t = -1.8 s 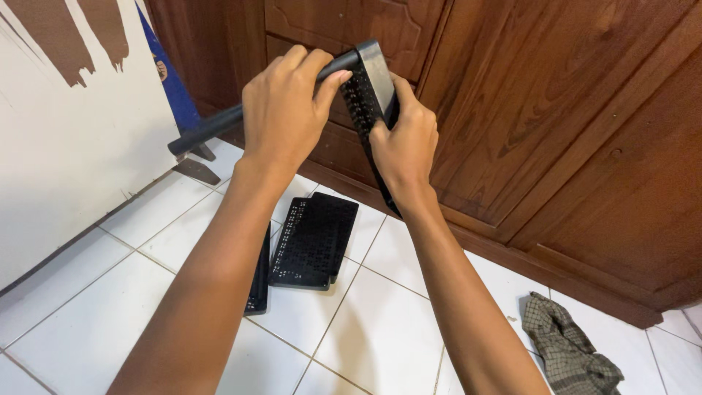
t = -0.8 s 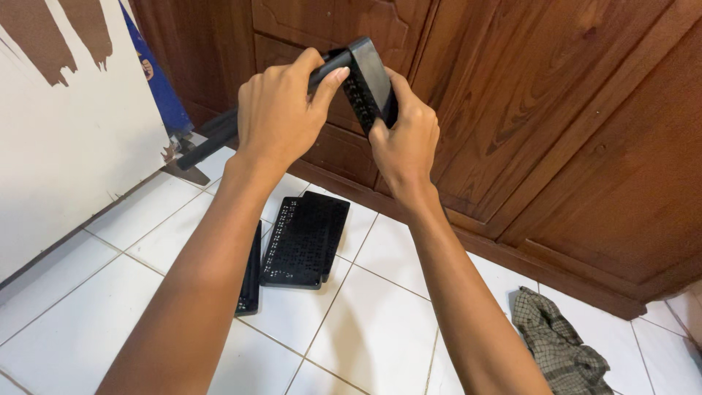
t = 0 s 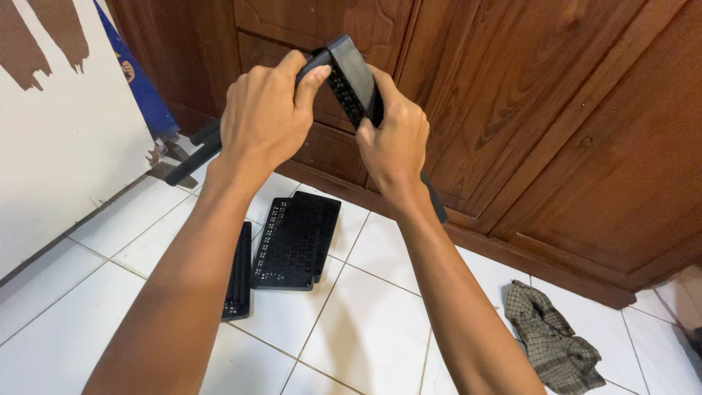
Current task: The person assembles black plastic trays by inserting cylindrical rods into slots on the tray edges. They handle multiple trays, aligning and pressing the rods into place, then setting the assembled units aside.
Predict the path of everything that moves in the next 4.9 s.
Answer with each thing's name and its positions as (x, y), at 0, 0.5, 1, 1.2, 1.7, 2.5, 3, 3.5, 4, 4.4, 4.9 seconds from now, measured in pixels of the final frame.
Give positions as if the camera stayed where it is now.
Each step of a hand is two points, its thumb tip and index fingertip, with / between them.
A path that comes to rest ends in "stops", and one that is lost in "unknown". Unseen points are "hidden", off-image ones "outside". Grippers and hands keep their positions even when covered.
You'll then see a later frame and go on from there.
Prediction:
black perforated plastic tray: (371, 115) (381, 118) (389, 145) (392, 157) (408, 212) (382, 259) (395, 289) (397, 281) (396, 281) (394, 275) (394, 275)
black cylindrical rod: (219, 144) (241, 132) (244, 170) (249, 175) (344, 157) (382, 174) (353, 219) (351, 250) hidden hidden hidden
black cylindrical rod: (208, 133) hidden hidden hidden hidden hidden (338, 288) (394, 313) (429, 307) stops
left hand: (323, 67)/(303, 86) (339, 78)/(318, 75) (340, 106)/(321, 114) (342, 118)/(328, 126) (333, 171)/(347, 144) (394, 182)/(385, 173) (366, 218)/(353, 213) (362, 248)/(350, 244) (390, 252)/(371, 261) (397, 238)/(385, 252) (392, 242)/(381, 255)
right hand: (373, 117)/(366, 66) (386, 117)/(385, 71) (392, 137)/(391, 101) (389, 137)/(389, 108) (409, 177)/(415, 151) (396, 233)/(401, 201) (380, 264)/(376, 248) (375, 252)/(369, 268) (399, 241)/(397, 254) (406, 248)/(404, 266) (403, 260)/(402, 264)

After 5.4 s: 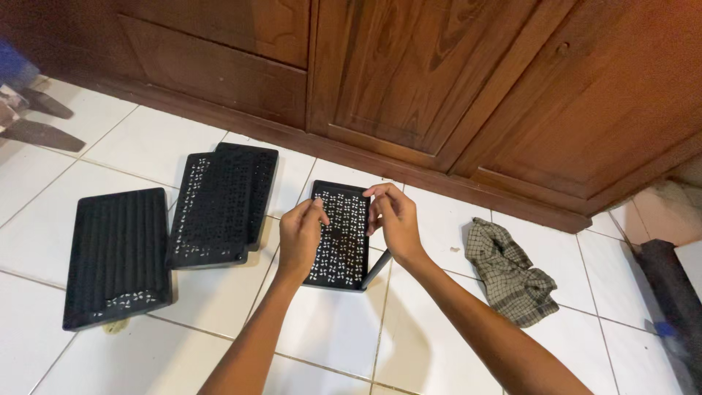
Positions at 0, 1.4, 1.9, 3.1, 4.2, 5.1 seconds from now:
black perforated plastic tray: (337, 236) (337, 236) (337, 236) (332, 219) (353, 264) (355, 274)
black cylindrical rod: hidden (307, 242) hidden (275, 220) hidden (330, 193)
black cylindrical rod: (378, 266) (377, 268) (376, 269) (339, 255) hidden (290, 237)
left hand: (318, 201)/(323, 224) (326, 218)/(312, 247) (317, 187)/(333, 217) (354, 241)/(346, 226) (334, 208)/(328, 171) (331, 209)/(333, 172)
right hand: (378, 192)/(366, 197) (377, 225)/(381, 252) (373, 227)/(379, 253) (336, 257)/(332, 254) (328, 187)/(330, 168) (333, 182)/(333, 170)

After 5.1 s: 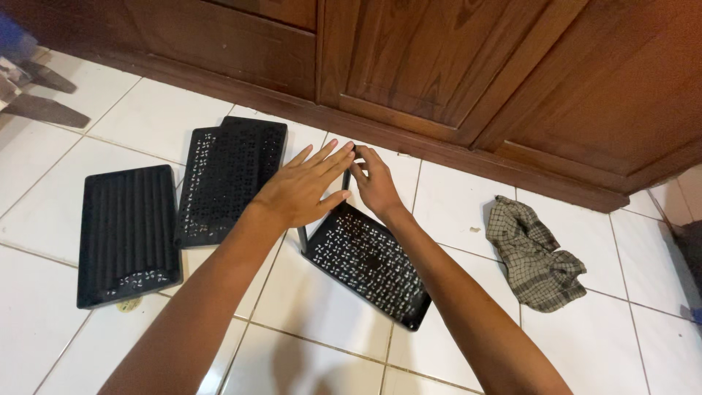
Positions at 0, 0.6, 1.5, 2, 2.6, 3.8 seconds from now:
black perforated plastic tray: (371, 264) (356, 284) (356, 292) (348, 297) (345, 298) (329, 290)
black cylindrical rod: (347, 178) (360, 184) (383, 197) (374, 199) (368, 199) (377, 201)
black cylindrical rod: (303, 235) (309, 224) (309, 224) (299, 223) (291, 213) (299, 194)
left hand: (346, 195)/(349, 154) (335, 191)/(355, 157) (301, 204)/(292, 164) (306, 204)/(295, 196) (302, 233)/(300, 226) (312, 228)/(292, 227)
right hand: (349, 164)/(349, 150) (359, 171)/(364, 164) (381, 180)/(388, 175) (373, 193)/(377, 184) (360, 232)/(359, 211) (362, 229)/(362, 220)

